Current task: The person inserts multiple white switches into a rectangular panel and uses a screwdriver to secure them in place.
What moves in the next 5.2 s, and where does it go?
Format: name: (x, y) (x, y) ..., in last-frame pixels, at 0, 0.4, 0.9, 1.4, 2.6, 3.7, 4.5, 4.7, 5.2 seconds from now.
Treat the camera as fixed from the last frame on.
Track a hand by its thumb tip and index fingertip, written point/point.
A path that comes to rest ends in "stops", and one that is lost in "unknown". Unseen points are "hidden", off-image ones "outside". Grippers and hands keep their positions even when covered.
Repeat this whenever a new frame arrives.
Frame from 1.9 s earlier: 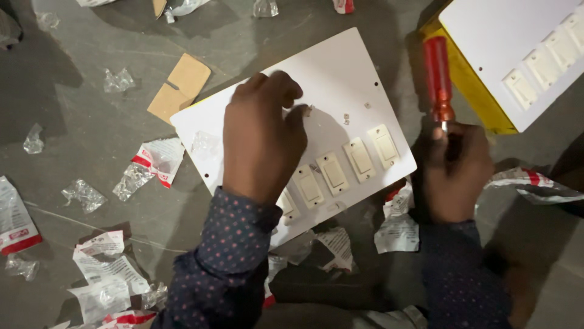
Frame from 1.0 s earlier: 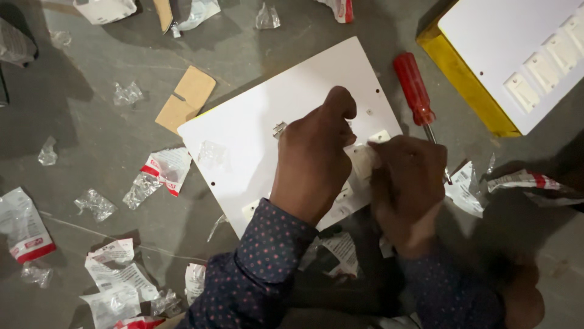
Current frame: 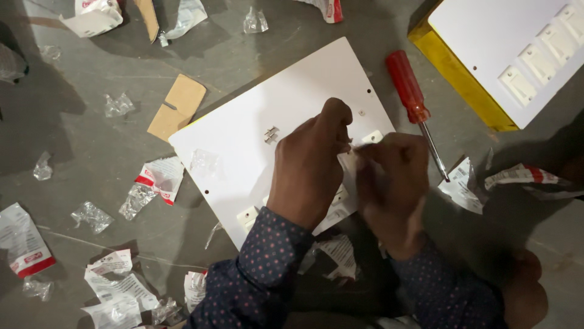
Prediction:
red-handled screwdriver: (416, 111) (416, 111) (416, 111) (416, 111) (416, 111) (416, 111) (427, 109) (564, 141) (433, 275)
left hand: (336, 142)/(344, 119) (337, 145)/(345, 122) (339, 144)/(345, 120) (335, 145)/(344, 119) (337, 156)/(357, 120) (344, 144)/(344, 130) (331, 123)/(334, 120) (309, 108)/(316, 106) (332, 153)/(338, 148)
right hand: (365, 160)/(367, 146) (362, 160)/(364, 142) (358, 160)/(359, 138) (354, 159)/(356, 140) (385, 154)/(397, 134) (390, 160)/(399, 151) (438, 125)/(447, 126) (520, 151)/(520, 157) (389, 233)/(397, 221)

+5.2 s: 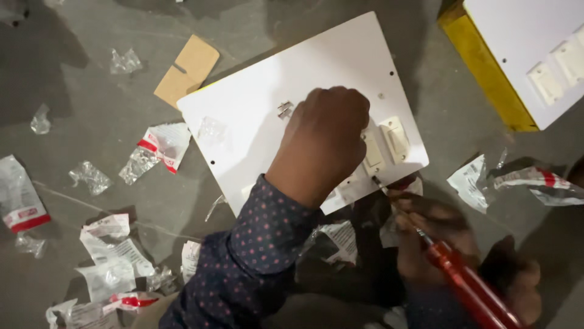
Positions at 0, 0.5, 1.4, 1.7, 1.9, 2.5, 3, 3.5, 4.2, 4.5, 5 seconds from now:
red-handled screwdriver: (444, 257) (437, 262) (462, 228) (472, 208) (479, 198) (437, 120) (438, 125) (436, 109) stops
small metal screw: hidden hidden hidden hidden hidden (220, 99) (276, 104) (330, 109) (333, 96) (333, 105) hidden
left hand: (351, 130)/(357, 125) (351, 132)/(356, 127) (352, 130)/(349, 120) (371, 127)/(353, 115) (370, 128)/(356, 116) (242, 92)/(240, 88) (275, 109)/(272, 106) (316, 112)/(321, 103) (323, 103)/(314, 99) (323, 104)/(315, 97) (314, 101)/(310, 97)
right hand: (400, 216)/(409, 204) (408, 215)/(396, 199) (404, 185)/(398, 167) (391, 175)/(400, 175) (398, 171)/(411, 173) (431, 143)/(445, 143) (438, 141)/(467, 137) (335, 99)/(335, 88) (357, 119)/(346, 92) (358, 122)/(343, 96) (347, 127)/(337, 93)

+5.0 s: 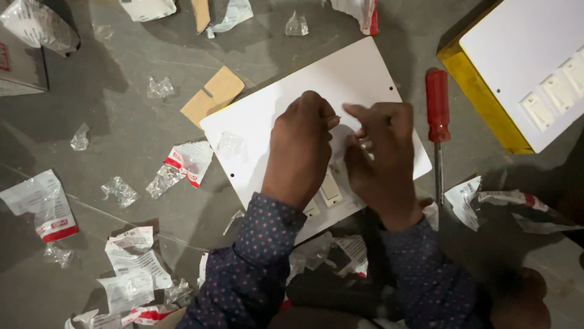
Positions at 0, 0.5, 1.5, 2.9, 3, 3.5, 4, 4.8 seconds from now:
small metal screw: hidden hidden hidden hidden (334, 162) (336, 144) hidden hidden
left hand: (328, 121)/(325, 117) (323, 124)/(322, 119) (316, 147)/(300, 133) (312, 118)/(295, 111) (309, 131)/(308, 120) (322, 147)/(331, 137) (335, 148)/(337, 143) (332, 147)/(338, 137)
right hand: (357, 144)/(349, 114) (353, 141)/(350, 123) (343, 167)/(342, 156) (363, 166)/(368, 149) (367, 168)/(371, 152) (343, 162)/(343, 148) (364, 154)/(355, 146) (363, 155)/(362, 139)

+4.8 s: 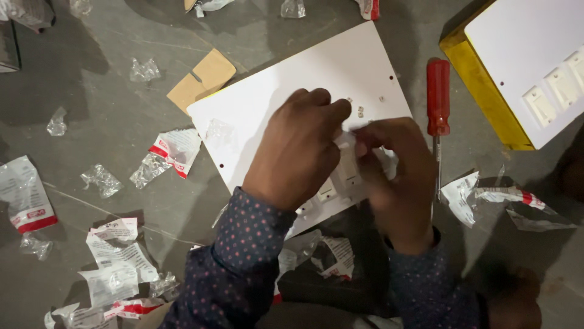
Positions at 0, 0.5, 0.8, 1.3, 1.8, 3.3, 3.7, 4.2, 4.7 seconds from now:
left hand: (329, 138)/(335, 127) (332, 130)/(337, 122) (331, 130)/(335, 124) (333, 132)/(335, 127) (333, 138)/(335, 131) (295, 104)/(300, 97) (299, 100)/(300, 95) (298, 102)/(298, 98) (304, 107)/(293, 112)
right hand: (362, 147)/(362, 130) (356, 151)/(354, 126) (355, 146)/(361, 137) (351, 151)/(356, 127) (352, 149)/(358, 137) (365, 172)/(348, 156) (342, 154)/(348, 150) (339, 153)/(348, 143) (345, 152)/(352, 129)

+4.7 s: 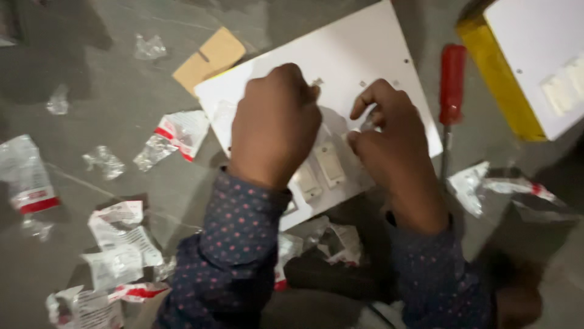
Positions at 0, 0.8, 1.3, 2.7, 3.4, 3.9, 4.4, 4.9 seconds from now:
small metal screw: hidden hidden (367, 112) (386, 108) (392, 103) (392, 102) hidden hidden
left hand: (314, 92)/(303, 98) (297, 112)/(294, 110) (361, 109)/(357, 96) (390, 96)/(388, 102) (398, 90)/(378, 110) (397, 84)/(381, 118) (392, 106)/(386, 116) (391, 100)/(383, 119)
right hand: (353, 140)/(361, 118) (361, 102)/(378, 99) (376, 124)/(382, 117) (390, 108)/(393, 109) (392, 115)/(393, 113) (394, 111)/(393, 102) (401, 108)/(398, 102) (398, 111)/(390, 103)

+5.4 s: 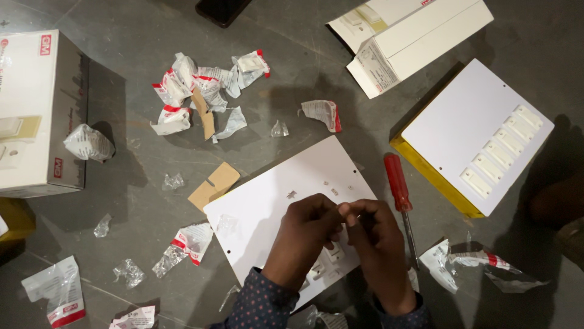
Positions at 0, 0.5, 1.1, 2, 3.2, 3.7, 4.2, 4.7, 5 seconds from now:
left hand: (345, 207)/(341, 224) (344, 212)/(342, 227) (348, 210)/(342, 227) (338, 215)/(336, 221) (314, 202)/(306, 202) (314, 201)/(309, 201) (317, 201)/(311, 200) (332, 219)/(331, 203) (330, 219)/(330, 217)
right hand: (347, 217)/(349, 210) (357, 215)/(347, 215) (357, 217)/(351, 213) (351, 220)/(347, 211) (347, 203)/(336, 188) (335, 194)/(334, 190) (335, 196)/(337, 189) (346, 215)/(352, 206) (345, 219)/(342, 207)

